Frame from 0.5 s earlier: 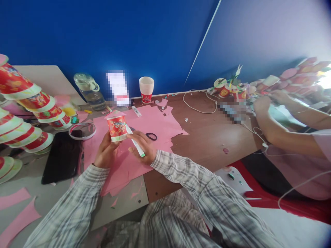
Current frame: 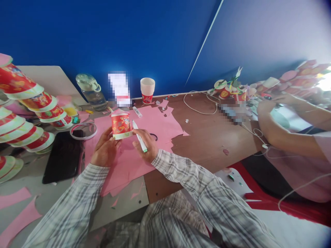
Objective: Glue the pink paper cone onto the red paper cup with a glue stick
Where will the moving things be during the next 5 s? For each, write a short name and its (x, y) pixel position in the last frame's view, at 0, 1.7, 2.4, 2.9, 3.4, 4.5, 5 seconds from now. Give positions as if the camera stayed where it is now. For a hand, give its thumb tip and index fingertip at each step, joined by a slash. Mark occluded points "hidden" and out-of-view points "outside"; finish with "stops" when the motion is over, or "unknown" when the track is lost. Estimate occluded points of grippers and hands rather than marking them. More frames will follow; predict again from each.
red paper cup with pink cone top: (121, 125) (117, 130) (116, 131) (118, 130) hidden (118, 129) (120, 129)
white glue pen with green end: (140, 138) (138, 137) (136, 140) (139, 137) (139, 142) (136, 148) (139, 143)
left hand: (114, 138)/(113, 126) (124, 144)/(120, 132) stops
right hand: (135, 142)/(133, 130) (134, 142)/(133, 130) (131, 148)/(130, 134) (134, 142)/(134, 129) (134, 147)/(131, 137) (131, 151)/(126, 143) (135, 145)/(133, 134)

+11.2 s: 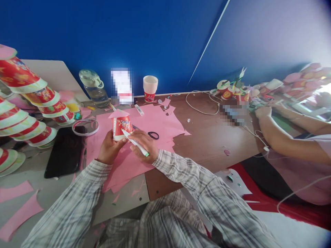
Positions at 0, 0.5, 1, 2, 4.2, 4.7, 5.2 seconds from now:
red paper cup with pink cone top: (122, 126) (121, 125) (121, 125) (120, 125) (119, 128) (126, 132) (129, 136)
white glue pen with green end: (136, 143) (137, 146) (135, 144) (138, 143) (143, 135) hidden hidden
left hand: (128, 138)/(122, 131) (127, 138)/(122, 130) (127, 138)/(121, 131) (127, 137)/(122, 131) (126, 141)/(120, 129) (131, 147)/(125, 131) (134, 152)/(124, 131)
right hand: (132, 146)/(128, 137) (134, 147)/(128, 139) (132, 147)/(127, 138) (136, 144)/(132, 136) (137, 137)/(137, 127) (136, 131)/(137, 123) (130, 124)/(125, 118)

